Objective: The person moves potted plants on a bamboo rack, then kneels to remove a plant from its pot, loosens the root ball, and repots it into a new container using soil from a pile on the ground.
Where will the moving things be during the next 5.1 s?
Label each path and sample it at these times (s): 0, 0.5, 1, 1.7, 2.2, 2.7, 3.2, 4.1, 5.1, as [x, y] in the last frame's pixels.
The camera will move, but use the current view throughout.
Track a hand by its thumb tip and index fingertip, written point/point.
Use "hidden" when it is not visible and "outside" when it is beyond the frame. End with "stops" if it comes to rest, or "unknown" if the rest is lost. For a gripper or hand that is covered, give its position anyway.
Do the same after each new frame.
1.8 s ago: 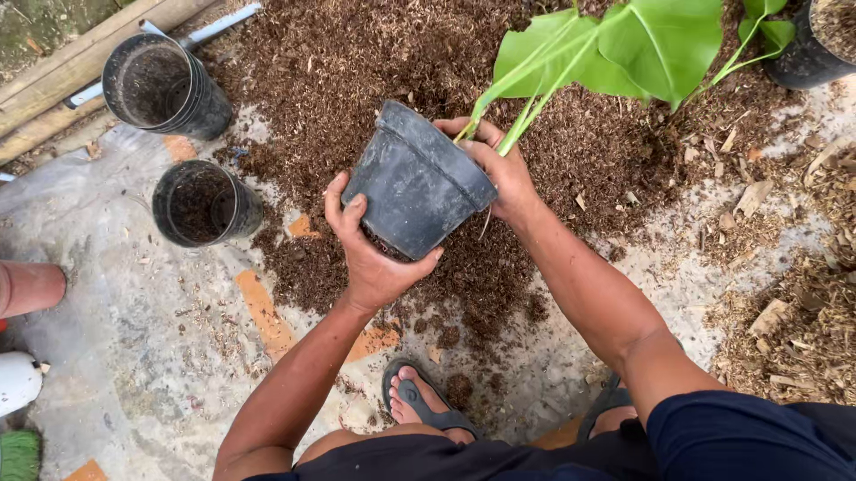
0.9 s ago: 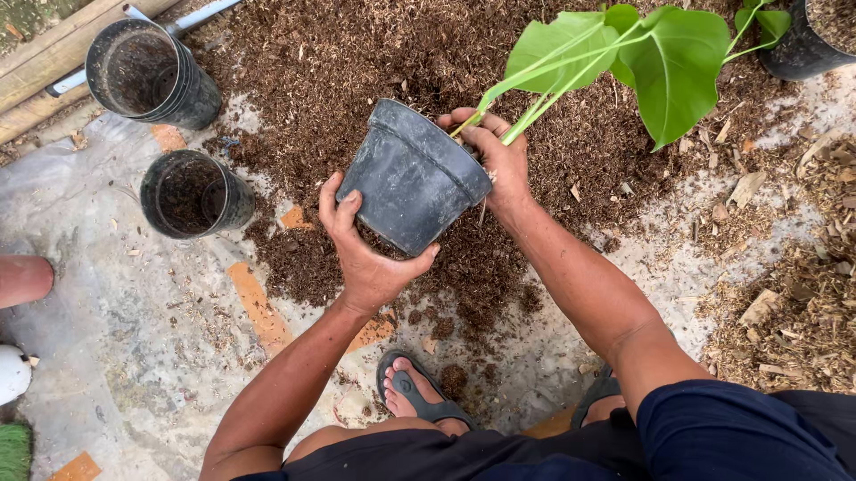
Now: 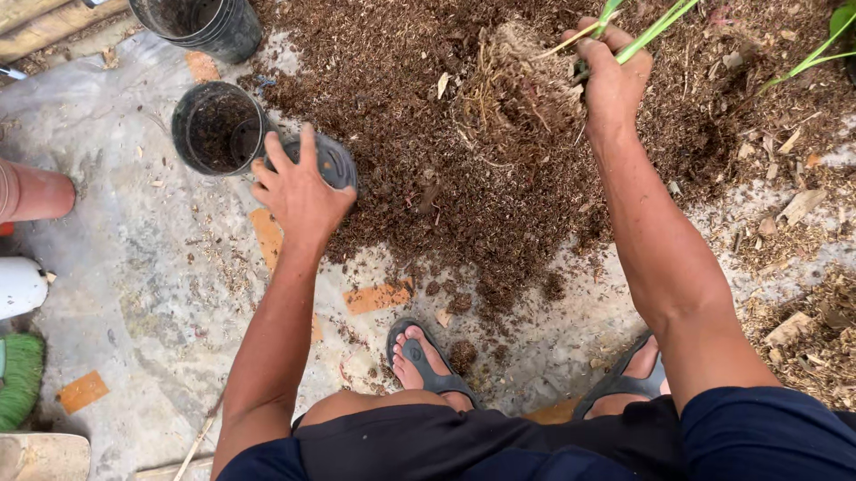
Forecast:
small black plastic pot: [325, 166] [302, 206] stops
small leafy plant with roots: [629, 51] [458, 52] [473, 65] [448, 55] [414, 46] [368, 98] [456, 99] [388, 174] [353, 104]
larger leafy plant with roots: [599, 27] [440, 28] [453, 34] [476, 29] [449, 22] [401, 60] [486, 42] [485, 64] [568, 65]
left hand: [353, 192]/[303, 127] [436, 146]/[409, 136] [437, 139]/[395, 123] [420, 147]/[414, 133] [416, 149]/[409, 120] [403, 146]/[372, 134] [439, 162]/[428, 120] [417, 147]/[409, 136] [389, 95]/[393, 96]
right hand: [583, 49]/[581, 24] [477, 83]/[497, 30] [463, 137]/[489, 92] [495, 137]/[493, 117] [489, 140]/[503, 111] [474, 154]/[482, 118] [489, 138]/[510, 90] [464, 115]/[477, 109] [540, 74]/[541, 70]

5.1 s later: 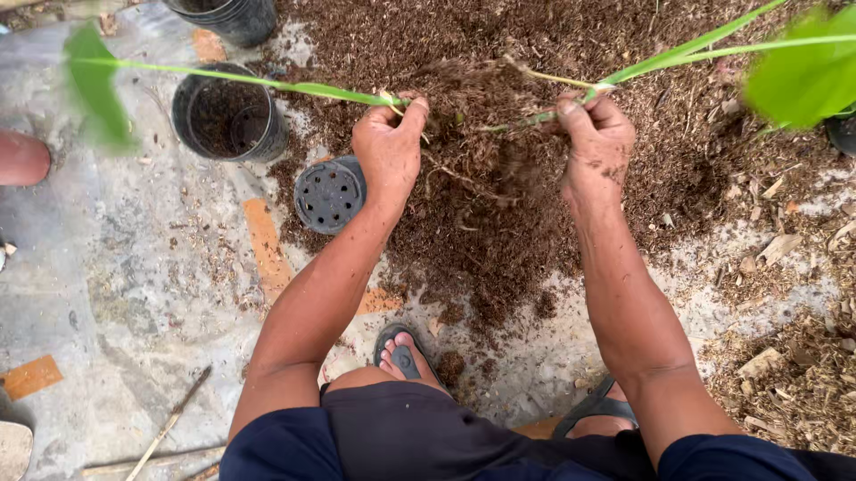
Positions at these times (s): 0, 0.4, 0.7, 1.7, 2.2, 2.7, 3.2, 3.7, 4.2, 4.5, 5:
small leafy plant with roots: [381, 102] [375, 102] [377, 101] [386, 94] [404, 103] [363, 119] [300, 89] [321, 72] [419, 105] [412, 101] [415, 89]
larger leafy plant with roots: [595, 91] [632, 86] [655, 87] [647, 93] [577, 88] [647, 95] [757, 70] [771, 99] hidden hidden hidden
left hand: [418, 97]/[421, 98] [413, 100]/[416, 110] [418, 101]/[419, 107] [433, 130]/[421, 97] [437, 119]/[442, 111] [398, 109]/[402, 102] [328, 79]/[330, 83] [350, 88]/[351, 88] [436, 152]/[433, 141] [397, 142]/[395, 135] [419, 100]/[412, 92]
right hand: [567, 96]/[569, 93] [603, 92]/[607, 94] [609, 97]/[612, 95] [591, 103]/[593, 100] [565, 109]/[564, 102] [611, 100]/[614, 91] [727, 76]/[730, 75] [804, 73]/[809, 88] [672, 112]/[694, 97] [558, 212]/[576, 207] [629, 246]/[621, 215]

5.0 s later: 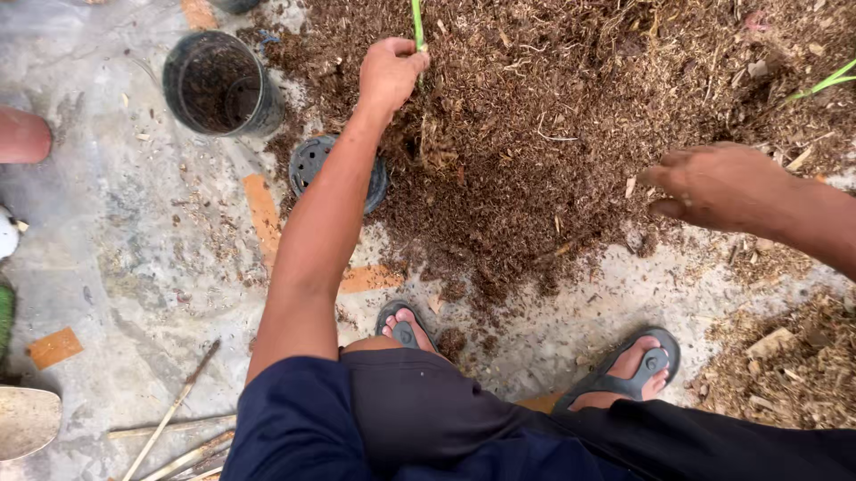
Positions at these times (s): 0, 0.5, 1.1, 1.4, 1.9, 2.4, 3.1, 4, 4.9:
small leafy plant with roots: [420, 48] outside outside outside [487, 11] [641, 63] [668, 123] outside outside
larger leafy plant with roots: hidden outside outside outside [684, 44] outside [714, 137] [770, 26] outside
left hand: [424, 60]/[417, 51] outside [519, 23]/[537, 14] outside [499, 28]/[500, 29] [642, 90]/[662, 79] [659, 152]/[659, 134] [601, 154]/[595, 106] [580, 173]/[591, 140]
right hand: [644, 215]/[637, 182] [660, 116]/[728, 27] outside outside [709, 12]/[669, 47] outside [665, 173]/[675, 144] outside outside

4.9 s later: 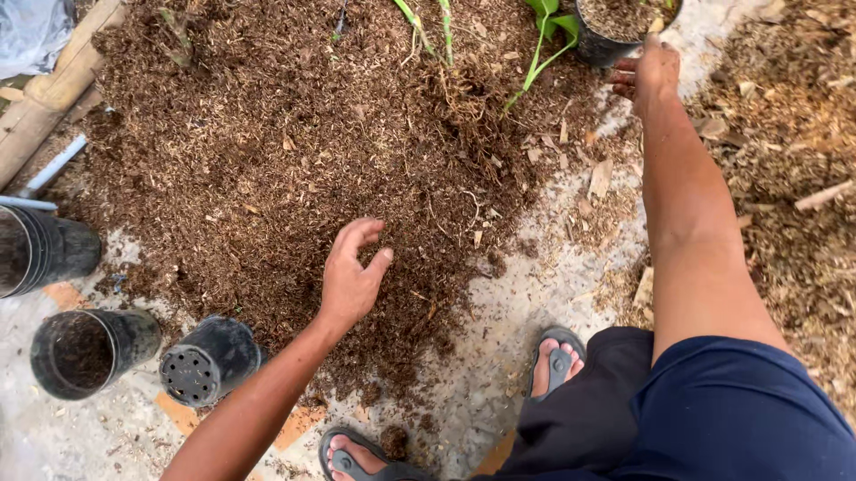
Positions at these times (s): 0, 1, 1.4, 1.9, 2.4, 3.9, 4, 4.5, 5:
larger black plastic pot: [622, 27] [419, 131] [232, 272] [264, 259] [169, 277] [114, 332] stops
monstera plant tied to a wooden stake: hidden [466, 86] [260, 214] [266, 200] [271, 133] [189, 251] [190, 249] [210, 262] [190, 249]
left hand: [386, 255]/[380, 225] [356, 248]/[328, 191] [242, 357]/[136, 281] [280, 341]/[138, 306] [152, 321]/[70, 276] [229, 242]/[204, 203] [232, 242]/[209, 206] [234, 245]/[211, 214] [238, 248]/[225, 219]
right hand: [652, 41]/[643, 48] [501, 149]/[491, 146] [292, 205]/[286, 204] [297, 189]/[302, 182] [274, 134]/[284, 108] [279, 269]/[282, 257] [281, 266]/[285, 255] [275, 270]/[275, 256] [271, 256]/[261, 249]

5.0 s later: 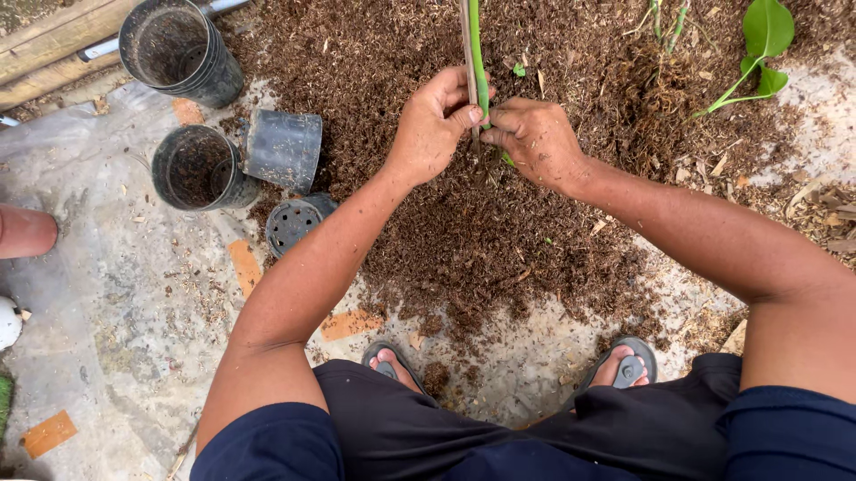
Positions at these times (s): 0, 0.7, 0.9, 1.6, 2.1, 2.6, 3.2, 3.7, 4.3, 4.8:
small black plastic pot: [297, 223] [297, 223] [297, 223] [297, 223] [297, 223] [297, 223] [297, 223] [297, 223] [297, 223] [362, 149]
monstera plant tied to a wooden stake: [477, 80] [472, 97] [472, 101] [552, 108] [648, 46] hidden hidden hidden hidden hidden
left hand: [479, 110]/[486, 78] [476, 106]/[480, 72] [477, 104]/[476, 74] [511, 143]/[509, 88] [484, 145]/[487, 108] [330, 126]/[324, 109] [400, 185]/[368, 118] [432, 76]/[397, 47] [325, 204]/[277, 154] [325, 146]/[286, 121]
right hand: [484, 137]/[478, 127] [478, 142]/[476, 132] [481, 143]/[480, 132] [541, 156]/[540, 153] [647, 33]/[652, 31] [549, 288]/[511, 284] [519, 249]/[551, 212] [478, 130]/[460, 116] [485, 220]/[482, 210] [414, 138]/[412, 134]

